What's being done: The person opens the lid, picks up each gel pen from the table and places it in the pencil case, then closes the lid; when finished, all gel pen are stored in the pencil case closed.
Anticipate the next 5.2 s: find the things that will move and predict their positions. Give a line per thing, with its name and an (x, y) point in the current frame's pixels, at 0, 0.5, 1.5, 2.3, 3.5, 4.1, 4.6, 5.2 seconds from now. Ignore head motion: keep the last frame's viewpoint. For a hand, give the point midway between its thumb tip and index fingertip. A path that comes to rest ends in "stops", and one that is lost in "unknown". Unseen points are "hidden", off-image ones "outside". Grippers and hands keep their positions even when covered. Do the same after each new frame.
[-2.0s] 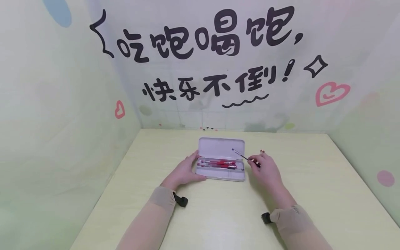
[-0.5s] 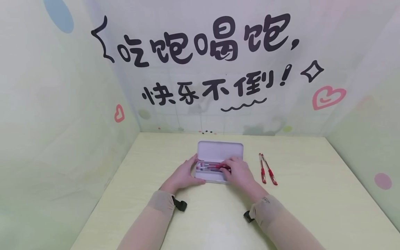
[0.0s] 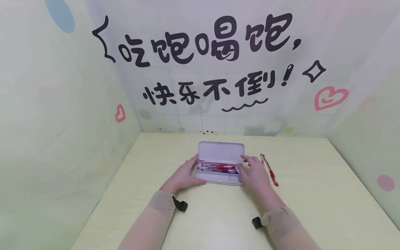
red gel pen: (271, 171) (271, 171) (270, 170) (271, 163) (214, 162) (214, 163) (216, 165) (218, 165)
right hand: (241, 161) (264, 162) (275, 174) (275, 171) (226, 165) (222, 165) (226, 161) (255, 158)

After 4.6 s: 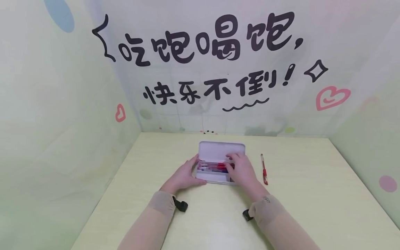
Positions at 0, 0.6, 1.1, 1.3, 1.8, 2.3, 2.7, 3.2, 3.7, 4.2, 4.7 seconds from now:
red gel pen: (264, 169) (264, 169) (264, 169) (264, 168) (265, 168) (259, 159) (233, 162) (216, 164) stops
right hand: (227, 161) (256, 159) (268, 168) (268, 171) (270, 175) (263, 166) (240, 166) (225, 170) (223, 169) (234, 145) (238, 140)

